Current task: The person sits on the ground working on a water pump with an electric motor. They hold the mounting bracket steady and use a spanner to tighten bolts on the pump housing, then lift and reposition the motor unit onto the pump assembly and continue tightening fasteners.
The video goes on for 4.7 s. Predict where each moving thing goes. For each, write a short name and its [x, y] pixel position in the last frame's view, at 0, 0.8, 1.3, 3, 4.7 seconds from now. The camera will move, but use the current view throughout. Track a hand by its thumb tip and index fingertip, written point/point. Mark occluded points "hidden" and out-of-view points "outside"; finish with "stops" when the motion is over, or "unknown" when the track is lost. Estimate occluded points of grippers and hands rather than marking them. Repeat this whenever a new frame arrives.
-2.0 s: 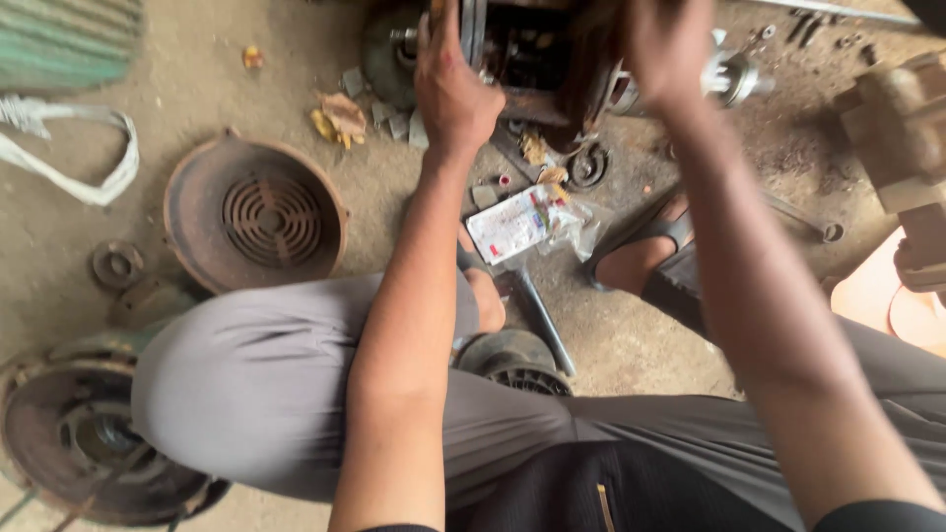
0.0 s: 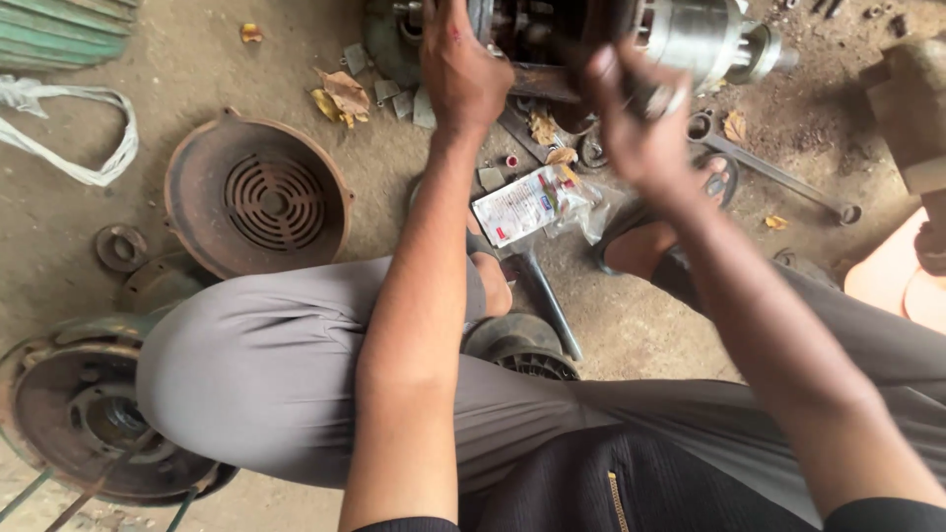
steel offset ring spanner: [609, 74] hidden hidden hidden outside

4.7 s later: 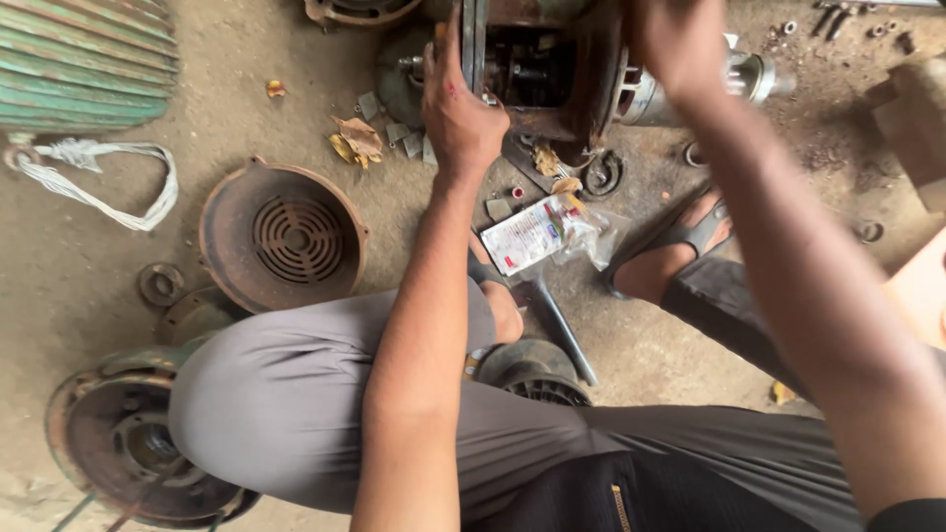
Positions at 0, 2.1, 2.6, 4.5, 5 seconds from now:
steel offset ring spanner: [594, 30] outside [575, 146] [578, 65] hidden
right hand: outside/[610, 33] outside [563, 155]/[559, 139] [566, 34]/[575, 51] unknown

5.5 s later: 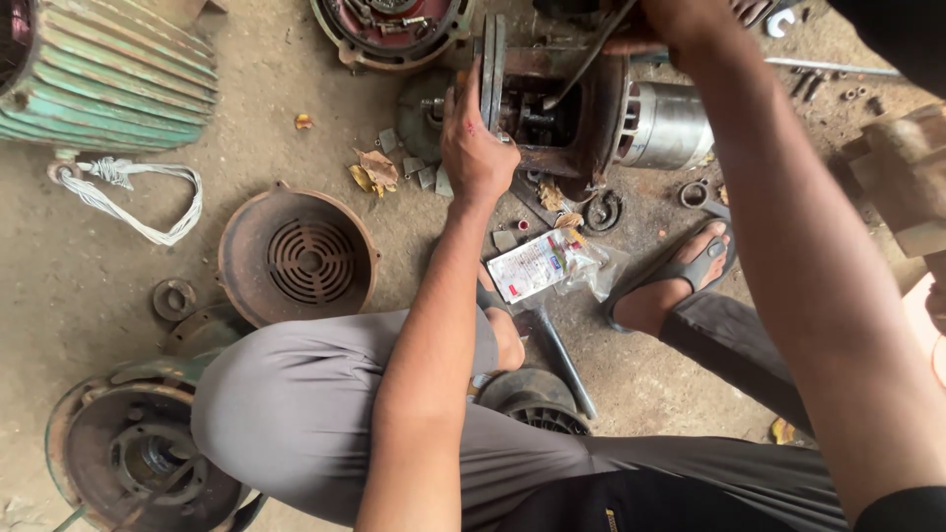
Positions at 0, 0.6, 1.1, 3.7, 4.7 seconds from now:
steel offset ring spanner: hidden [560, 181] [558, 184] [582, 50] [579, 123]

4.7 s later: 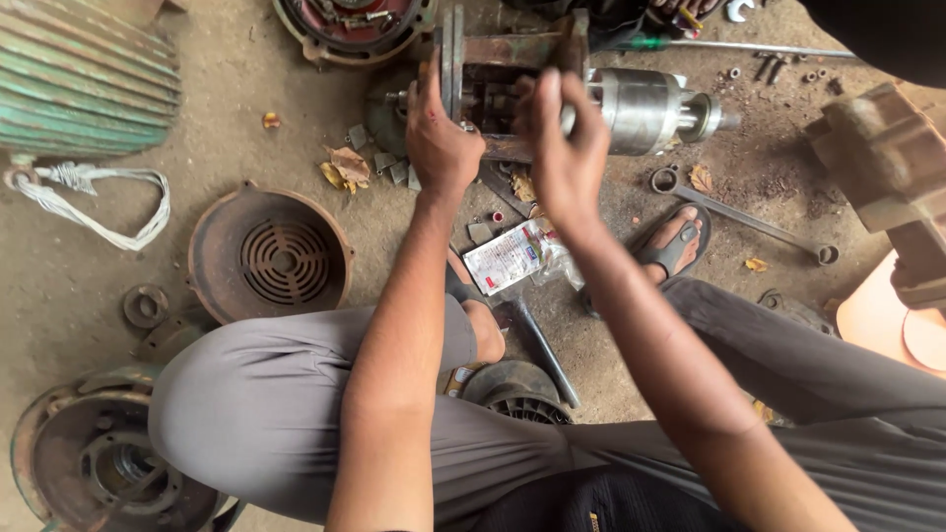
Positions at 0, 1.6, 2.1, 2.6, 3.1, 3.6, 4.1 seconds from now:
steel offset ring spanner: [540, 108] hidden hidden [564, 48] [550, 154] [523, 169] [516, 181]
left hand: [469, 124]/[433, 48] [470, 120]/[436, 47] [469, 129]/[437, 50] [472, 130]/[439, 51] [461, 122]/[428, 52] [452, 125]/[417, 55] [452, 129]/[414, 60]

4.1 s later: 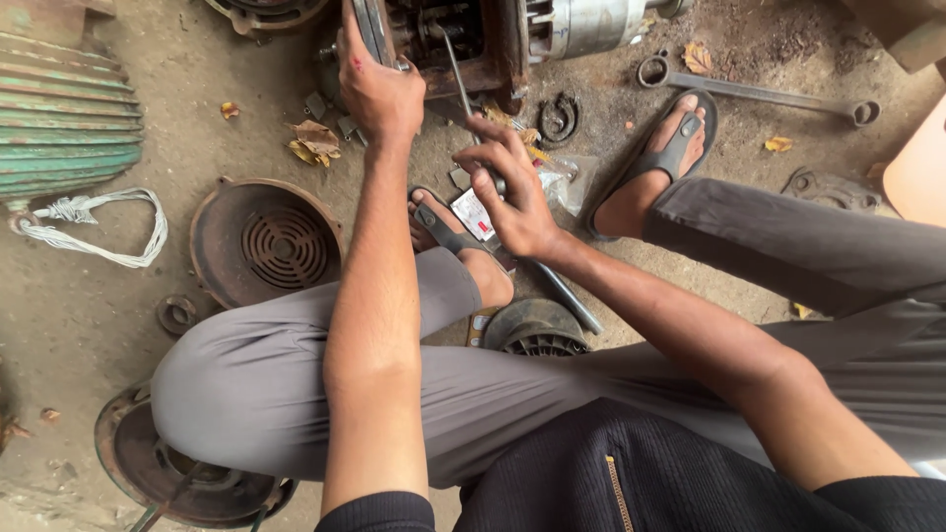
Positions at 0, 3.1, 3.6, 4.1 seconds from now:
steel offset ring spanner: [467, 106] hidden [492, 71] [488, 72]

